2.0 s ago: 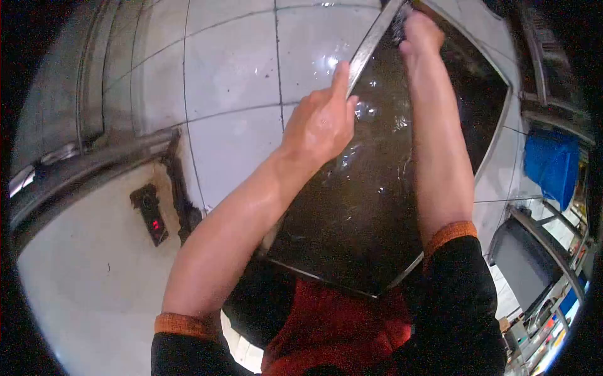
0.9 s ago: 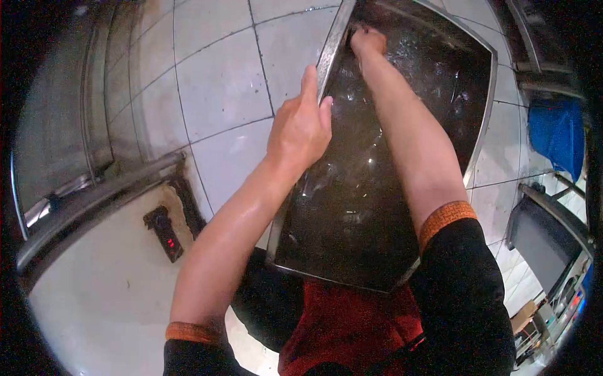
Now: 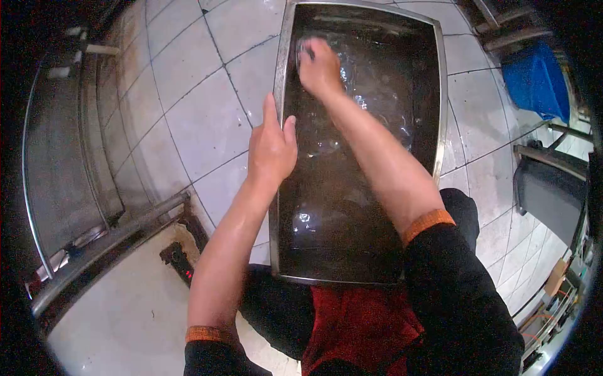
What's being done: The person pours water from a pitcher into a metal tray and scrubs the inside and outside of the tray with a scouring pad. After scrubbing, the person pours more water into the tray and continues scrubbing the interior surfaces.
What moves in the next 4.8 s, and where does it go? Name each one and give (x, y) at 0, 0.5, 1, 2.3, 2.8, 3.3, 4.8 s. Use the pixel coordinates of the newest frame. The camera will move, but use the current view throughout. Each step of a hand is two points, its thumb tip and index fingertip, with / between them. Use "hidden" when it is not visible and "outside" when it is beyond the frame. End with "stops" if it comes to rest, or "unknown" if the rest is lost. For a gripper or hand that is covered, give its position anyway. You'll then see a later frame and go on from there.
large rectangular metal tray: (360, 136) (360, 135) (359, 134) (356, 135) (355, 138) (358, 148) (350, 155)
steel wool scouring pad: (306, 49) (306, 34) (304, 25) (303, 28) (302, 65) (286, 189) (383, 87)
left hand: (291, 120)/(269, 96) (290, 119)/(268, 96) (289, 117)/(266, 97) (280, 107)/(268, 96) (280, 109)/(269, 94) (274, 105)/(268, 92) (293, 175)/(296, 142)
right hand: (302, 46)/(305, 39) (301, 34)/(304, 29) (299, 26)/(304, 19) (301, 30)/(309, 22) (295, 68)/(304, 58) (282, 201)/(291, 181) (389, 100)/(387, 95)

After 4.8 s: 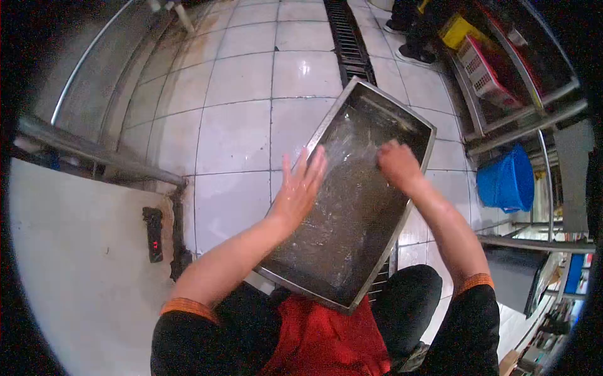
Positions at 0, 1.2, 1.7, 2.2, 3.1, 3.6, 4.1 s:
large rectangular metal tray: (351, 188) (326, 187) (327, 185) (319, 185) stops
steel wool scouring pad: (384, 154) (404, 131) (417, 147) (418, 160) (425, 169) (419, 159) (427, 169)
left hand: (310, 184)/(325, 161) (325, 135)/(335, 116) (325, 131)/(335, 117) stops
right hand: (386, 163)/(385, 160) (403, 144)/(402, 141) (419, 163)/(417, 153) (419, 170)/(414, 162) (429, 170)/(424, 166) (423, 172)/(420, 168) (430, 183)/(430, 179)

